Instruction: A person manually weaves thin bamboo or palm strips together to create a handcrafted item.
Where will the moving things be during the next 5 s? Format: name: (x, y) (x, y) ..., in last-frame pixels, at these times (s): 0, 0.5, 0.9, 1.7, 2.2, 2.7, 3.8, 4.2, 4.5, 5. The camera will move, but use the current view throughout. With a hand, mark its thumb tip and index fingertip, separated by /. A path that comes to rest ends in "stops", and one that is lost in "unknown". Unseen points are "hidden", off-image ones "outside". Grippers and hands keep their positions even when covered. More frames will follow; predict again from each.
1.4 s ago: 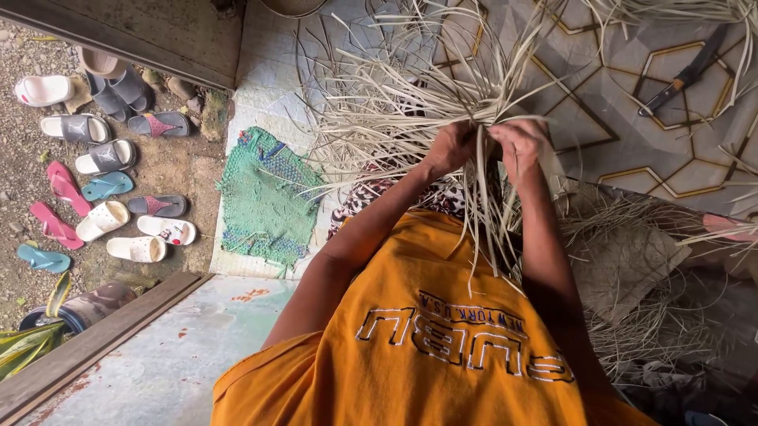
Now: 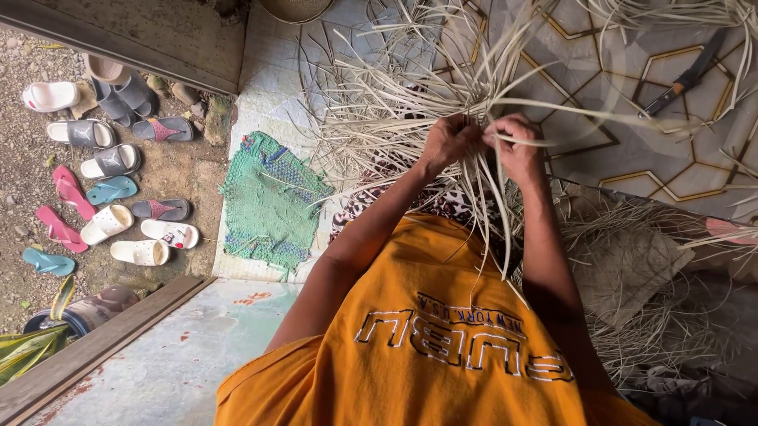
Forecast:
bunch of partly woven palm strips: (471, 114) (474, 119) (475, 120) (468, 117) (466, 107) (467, 118) (461, 126) (461, 127) (465, 129) (470, 131)
left hand: (480, 130)/(484, 134) (479, 136)/(471, 153) (489, 135)/(486, 136) (479, 135)/(476, 129) (476, 121)/(474, 122) (466, 136)/(460, 130) (445, 154)/(460, 150) (457, 142)/(456, 147) (463, 151)/(464, 153) (471, 153)/(473, 157)
right hand: (486, 137)/(488, 130) (554, 162)/(517, 145) (500, 132)/(503, 112) (483, 132)/(485, 129) (465, 148)/(470, 147) (477, 147)/(484, 130) (480, 148)/(467, 131) (485, 148)/(475, 132) (487, 157)/(484, 135) (481, 150)/(478, 142)

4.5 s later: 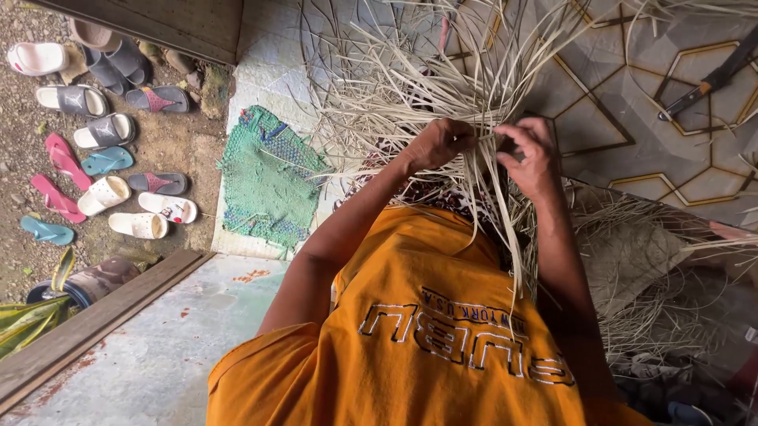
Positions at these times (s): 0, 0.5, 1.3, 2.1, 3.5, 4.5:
bunch of partly woven palm strips: (478, 121) (483, 123) (483, 115) (482, 119) (499, 121) (496, 114)
left hand: (475, 144)/(476, 146) (483, 147)/(485, 151) (474, 138)/(477, 133) (477, 141)/(483, 142) (500, 133)/(500, 142) (507, 130)/(496, 137)
right hand: (500, 151)/(499, 128) (494, 144)/(492, 135) (485, 134)/(487, 127) (483, 137)/(489, 138) (503, 137)/(505, 136) (509, 125)/(510, 122)

